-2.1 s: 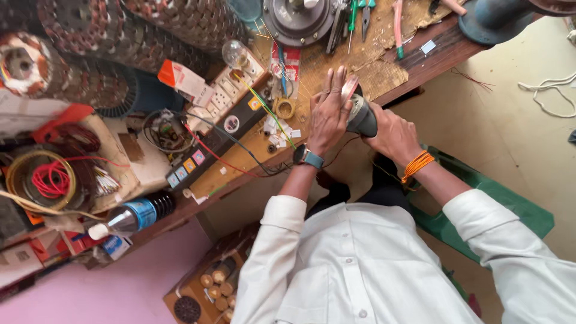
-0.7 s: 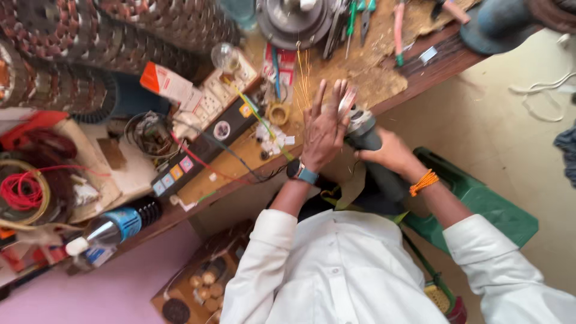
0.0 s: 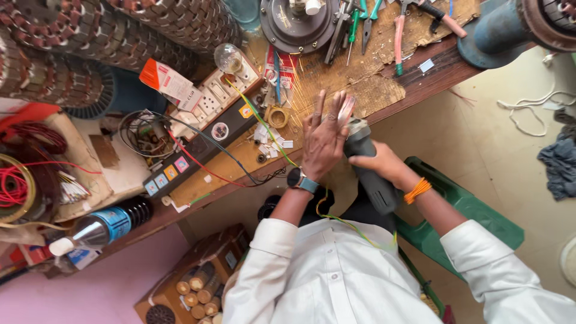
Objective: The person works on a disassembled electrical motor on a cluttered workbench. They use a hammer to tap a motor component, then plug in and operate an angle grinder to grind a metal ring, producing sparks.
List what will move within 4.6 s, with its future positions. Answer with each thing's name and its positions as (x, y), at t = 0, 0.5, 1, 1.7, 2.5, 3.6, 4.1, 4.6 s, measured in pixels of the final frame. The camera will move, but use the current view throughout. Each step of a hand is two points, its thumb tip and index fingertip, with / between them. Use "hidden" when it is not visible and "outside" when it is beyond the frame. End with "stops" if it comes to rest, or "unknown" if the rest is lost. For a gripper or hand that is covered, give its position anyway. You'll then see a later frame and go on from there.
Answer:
dark grey angle grinder: (365, 157) (368, 142) (375, 156) (370, 155) (409, 151) (360, 134) (353, 134) (353, 135)
metal ring: (344, 113) (341, 113) (350, 113) (345, 112) (338, 100) stops
left hand: (346, 125)/(335, 92) (344, 125)/(332, 92) (348, 125)/(336, 93) (346, 123)/(341, 90) (347, 106)/(337, 84) (344, 103)/(333, 69) (349, 104)/(342, 71) (345, 104)/(336, 66)
right hand: (349, 160)/(353, 150) (363, 158)/(371, 129) (358, 162)/(364, 137) (356, 165)/(364, 147) (401, 168)/(417, 133) (358, 154)/(360, 124) (354, 148)/(360, 120) (349, 151)/(356, 126)

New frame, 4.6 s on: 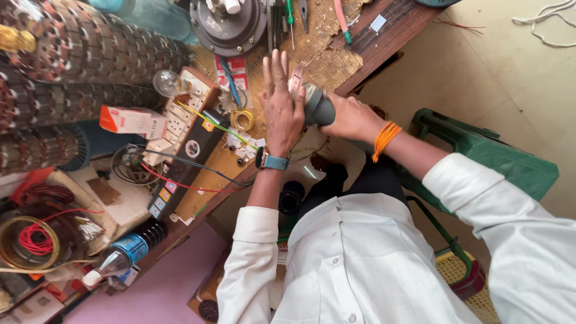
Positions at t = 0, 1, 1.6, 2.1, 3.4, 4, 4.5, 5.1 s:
dark grey angle grinder: (326, 112) (336, 115) (334, 111) (334, 133) (346, 128) (349, 133) (357, 112) (358, 116)
left hand: (301, 88)/(278, 53) (305, 96)/(286, 63) (294, 96)/(279, 64) (299, 98)/(287, 67) (299, 95)/(286, 66) (303, 99)/(282, 68) (308, 96)/(297, 67) (291, 79)/(266, 51)
right hand: (324, 131)/(328, 103) (333, 137)/(337, 107) (329, 121)/(324, 89) (318, 142)/(321, 127) (327, 135)/(331, 113) (325, 125)/(329, 125) (352, 123)/(354, 94) (351, 129)/(352, 115)

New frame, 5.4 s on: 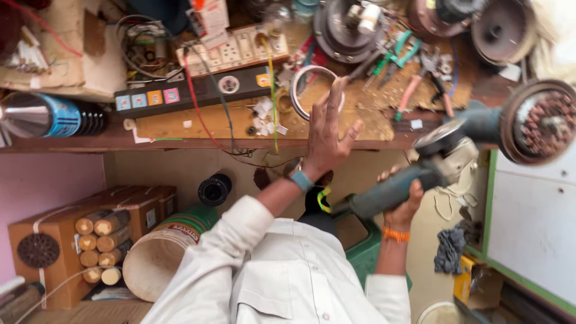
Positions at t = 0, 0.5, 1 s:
dark grey angle grinder: (414, 178) (407, 153) (370, 110)
left hand: (358, 126)/(335, 85) (412, 160)/(380, 118) (362, 139)/(342, 123)
right hand: (415, 184)/(408, 166) (408, 159)/(398, 141) (381, 153)/(379, 144)

